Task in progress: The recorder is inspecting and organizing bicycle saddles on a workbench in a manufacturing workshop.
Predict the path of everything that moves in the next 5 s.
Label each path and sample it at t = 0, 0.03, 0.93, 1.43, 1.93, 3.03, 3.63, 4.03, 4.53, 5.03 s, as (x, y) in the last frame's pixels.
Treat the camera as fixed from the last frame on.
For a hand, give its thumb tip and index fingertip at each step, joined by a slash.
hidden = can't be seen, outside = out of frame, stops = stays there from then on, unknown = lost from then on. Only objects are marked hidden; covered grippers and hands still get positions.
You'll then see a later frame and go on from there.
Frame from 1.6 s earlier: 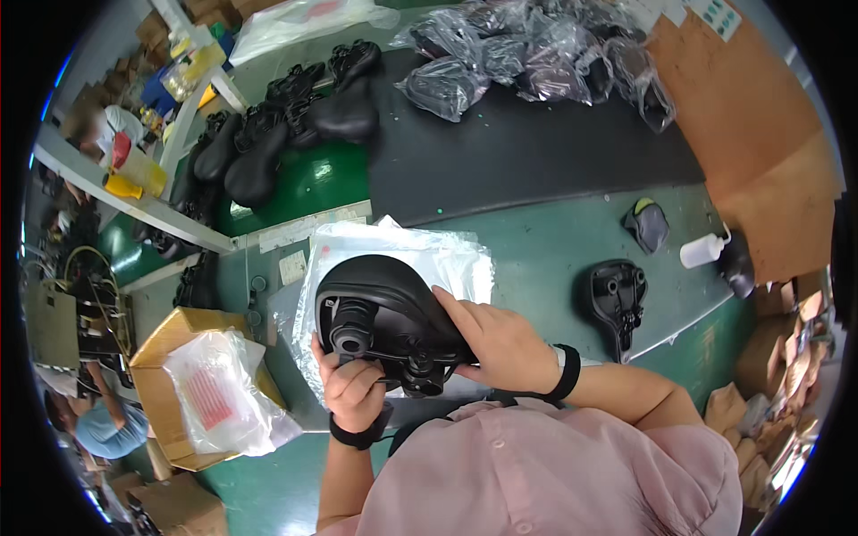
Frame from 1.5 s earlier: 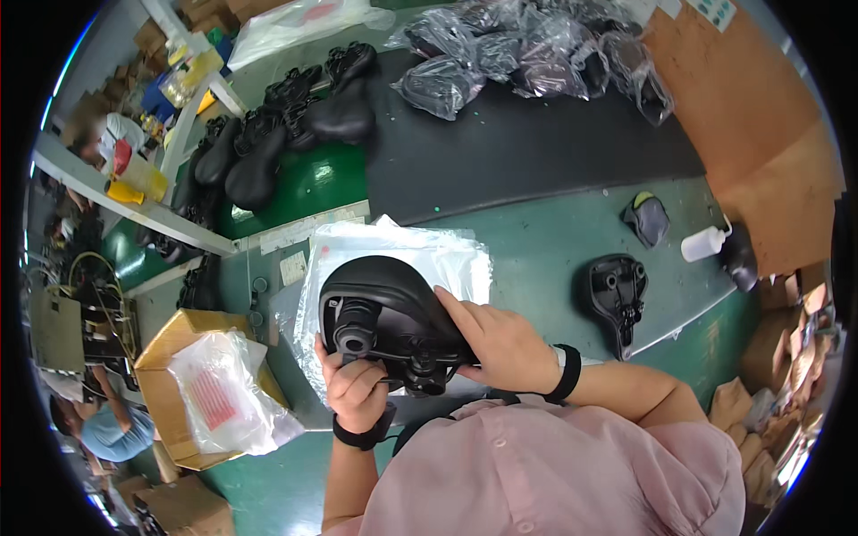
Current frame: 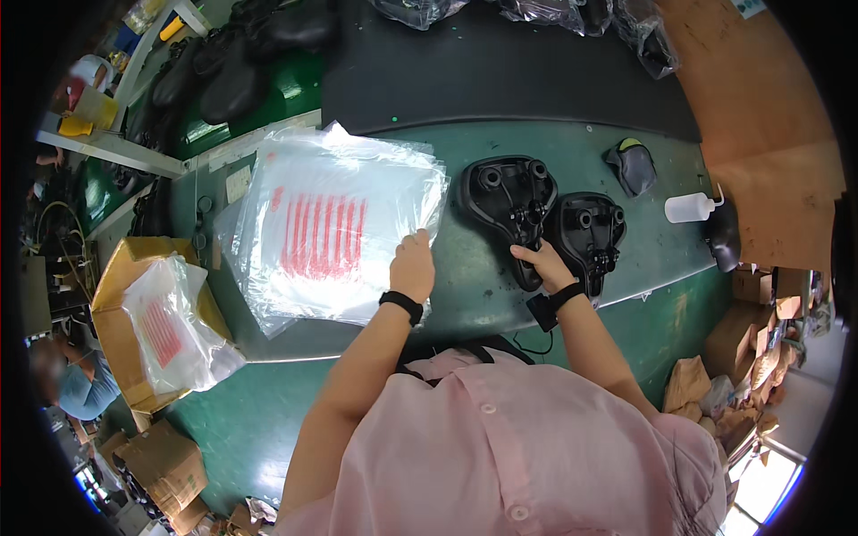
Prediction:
black bicycle saddle: (511, 208) (511, 208) (376, 197) (395, 204) (487, 199) (433, 188) (376, 253) (389, 202) (643, 97) (686, 81)
black bicycle saddle: (232, 87) (232, 87) (232, 87) (232, 87) (232, 87) (232, 87) (232, 87) (232, 87) (232, 87) (307, 81)
clear plastic bag with red print: (342, 230) (342, 230) (335, 236) (339, 235) (350, 238) (365, 249) (361, 233) (390, 177) (643, 94) (690, 81)
left hand: (424, 254)/(420, 234) (420, 254)/(416, 236) (387, 254)/(394, 257) (398, 264)/(390, 240) (373, 263)/(365, 258) (299, 270)/(303, 272) (297, 249)/(312, 250) (356, 275)/(366, 249) (294, 141)/(281, 137) (297, 100)/(265, 91)
right hand: (512, 249)/(516, 239) (515, 247)/(515, 241) (398, 243)/(392, 233) (417, 236)/(396, 245) (486, 240)/(478, 238) (436, 246)/(435, 222) (425, 262)/(409, 230) (424, 246)/(425, 234) (635, 84)/(628, 79) (402, 128)/(388, 146)

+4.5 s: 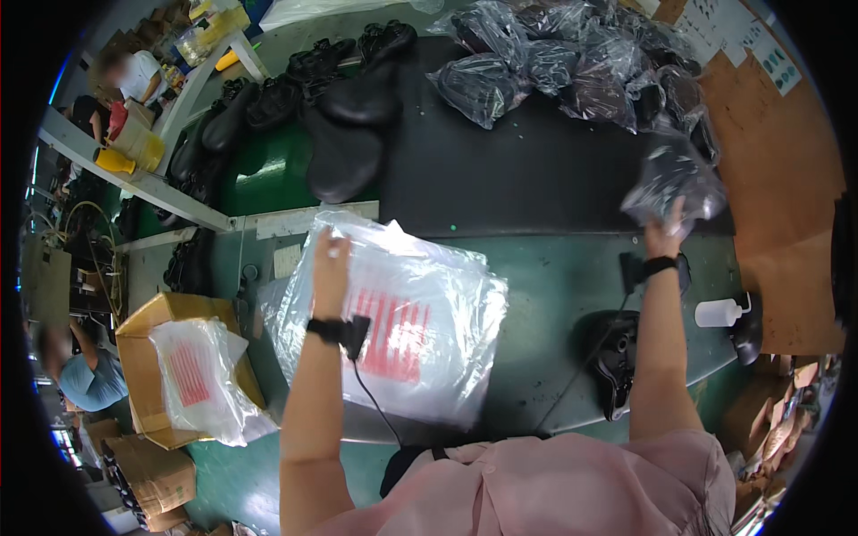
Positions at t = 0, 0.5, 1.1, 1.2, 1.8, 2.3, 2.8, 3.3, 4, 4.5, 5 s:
black bicycle saddle: (674, 188) (715, 167) stops
black bicycle saddle: (342, 158) (332, 150) (520, 304) (547, 312) (551, 319) (497, 319) (405, 329) (455, 298) (430, 309) (488, 277) (426, 368)
clear plastic bag with red print: (674, 185) (719, 167) stops
clear plastic bag with red print: (399, 335) (399, 335) (399, 335) (399, 335) (385, 334) (384, 337) (382, 338) (393, 348) (396, 356) (404, 359) (412, 325)
left hand: (344, 241)/(329, 231) (347, 194)/(314, 177) (370, 369)/(356, 340) (366, 372)/(349, 346) (443, 346)/(444, 344) (446, 354)/(441, 359) (421, 365)/(418, 359) (343, 368)/(347, 366) (411, 379)/(408, 383) (376, 389)/(376, 377) (353, 346)/(369, 339)
right hand: (675, 198)/(667, 189) (454, 248)/(437, 259) (544, 363)/(534, 325) (559, 363)/(557, 332) (549, 354)/(540, 352) (504, 376)/(496, 352) (434, 379)/(430, 348) (464, 346)/(464, 330) (447, 362)/(440, 352) (497, 342)/(507, 312) (487, 384)/(476, 363)

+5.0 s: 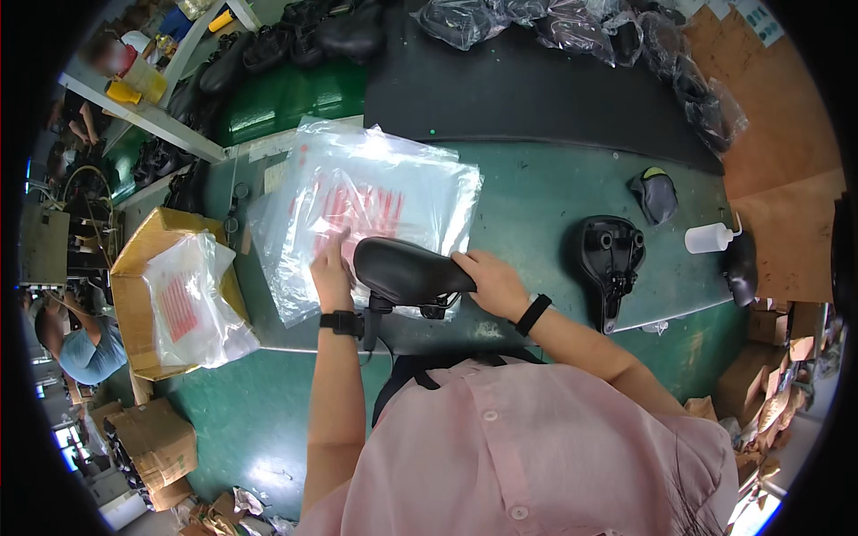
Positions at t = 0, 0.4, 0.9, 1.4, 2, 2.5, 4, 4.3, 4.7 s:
black bicycle saddle: (409, 272) (427, 217) (595, 118) (612, 91) (632, 59) stops
black bicycle saddle: (353, 33) (353, 33) (353, 33) (342, 34) (398, 161) (486, 213) (456, 189) (419, 192) (475, 188)
clear plastic bag with red print: (395, 228) (430, 207) (589, 113) (610, 89) (633, 62) stops
clear plastic bag with red print: hidden (359, 222) (359, 222) (359, 222) (359, 222) (359, 222) (365, 236) (368, 233) (385, 237)
left hand: (334, 239)/(351, 235) (462, 320)/(467, 300) (464, 277)/(473, 249) (373, 273)/(376, 259) (396, 274)/(365, 195) (491, 257)/(473, 234) (424, 251)/(421, 245) (417, 255)/(419, 252) (306, 251)/(314, 246)
right hand: (470, 282)/(457, 256) (462, 266)/(459, 248) (587, 138)/(592, 133) (350, 58)/(353, 23) (427, 115)/(407, 101) (491, 267)/(483, 247) (483, 248)/(471, 232) (432, 233)/(430, 226) (480, 237)/(490, 213)

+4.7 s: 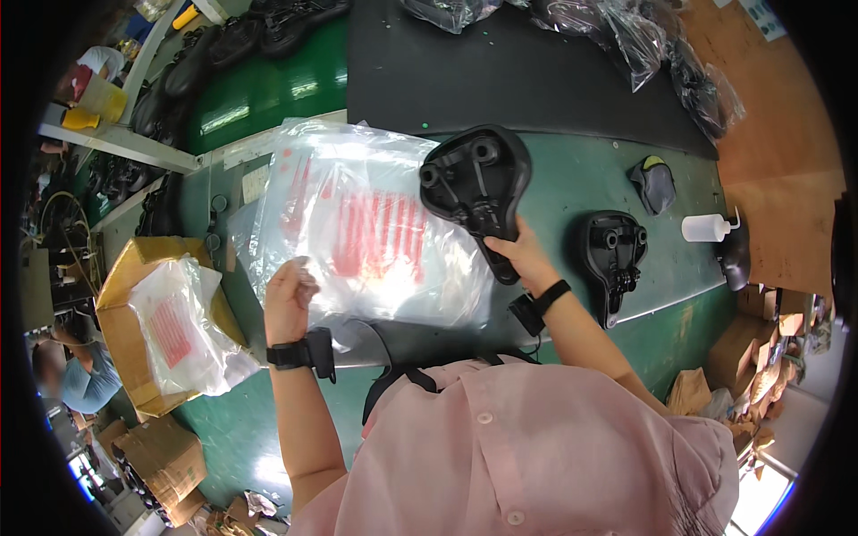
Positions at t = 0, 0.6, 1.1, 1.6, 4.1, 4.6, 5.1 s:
black bicycle saddle: (479, 188) (433, 202) (409, 240) (408, 232) (710, 94) stops
clear plastic bag with red print: (382, 241) (394, 236) (401, 225) (409, 224) (712, 95) stops
left hand: (300, 267)/(308, 259) (393, 262)/(389, 266) (355, 255)/(363, 246) (410, 309)/(420, 290) unknown
right hand: (485, 240)/(494, 211) (457, 252)/(453, 236) (464, 284)/(466, 241) (453, 281)/(454, 265) unknown

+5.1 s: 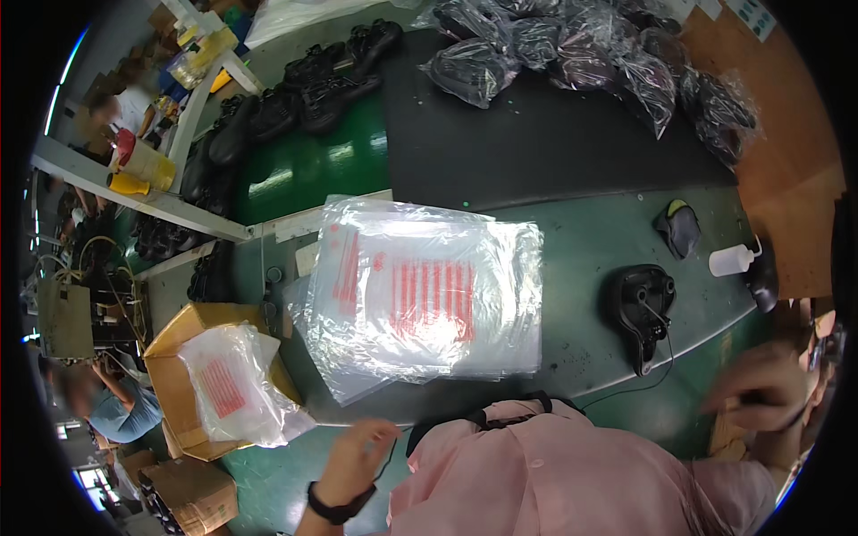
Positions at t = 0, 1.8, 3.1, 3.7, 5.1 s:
black bicycle saddle: (330, 103) (330, 103) (534, 333) (556, 319) (458, 272)
clear plastic bag with red print: (442, 299) (442, 299) (442, 299) (398, 305) (405, 317)
left hand: (387, 464)/(392, 455) (299, 130)/(311, 143) (374, 327)/(356, 300) (466, 308)/(464, 294) (407, 331)/(405, 337)
right hand: (681, 406)/(664, 400) (445, 245)/(440, 239) (576, 386)/(585, 346) (582, 362)/(570, 357) (469, 320)/(464, 312)

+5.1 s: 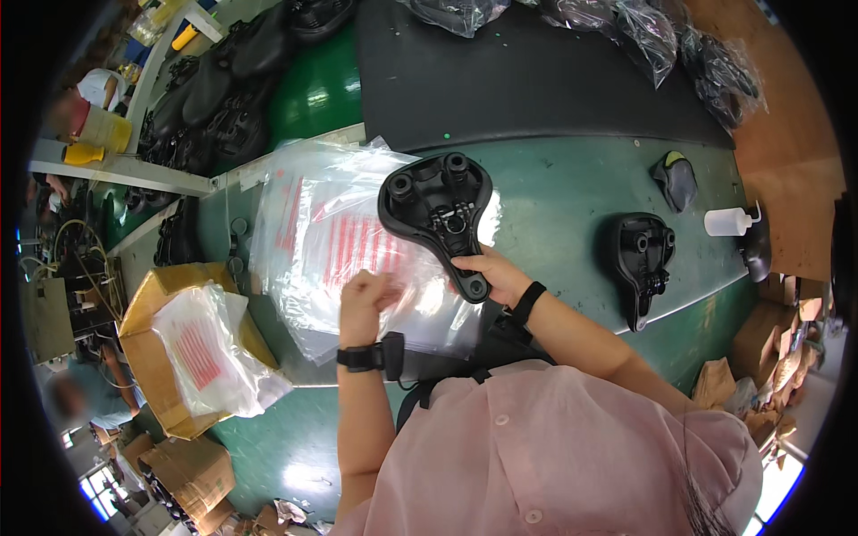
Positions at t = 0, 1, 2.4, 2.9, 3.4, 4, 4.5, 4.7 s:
black bicycle saddle: (438, 212) (409, 248) hidden hidden hidden hidden hidden hidden
black bicycle saddle: (241, 137) (241, 137) (321, 119) (541, 213) (581, 235) (496, 241) (464, 229) (466, 235)
clear plastic bag with red print: (382, 261) (418, 266) hidden hidden hidden hidden hidden hidden
clear plastic bag with red print: hidden hidden (395, 256) (395, 256) (406, 264) (420, 283) (410, 273) (409, 274)
left hand: (384, 277)/(383, 284) (435, 338)/(445, 334) (291, 179)/(265, 152) (392, 266)/(367, 240) (468, 279)/(462, 264) (479, 291)/(474, 289) (443, 291)/(438, 283) (459, 284)/(455, 284)
right hand: (453, 263)/(447, 255) (468, 291)/(461, 256) (444, 167)/(410, 104) (552, 264)/(541, 258) (567, 260)/(554, 268) (502, 285)/(485, 275) (476, 271)/(471, 259) (477, 277)/(472, 265)

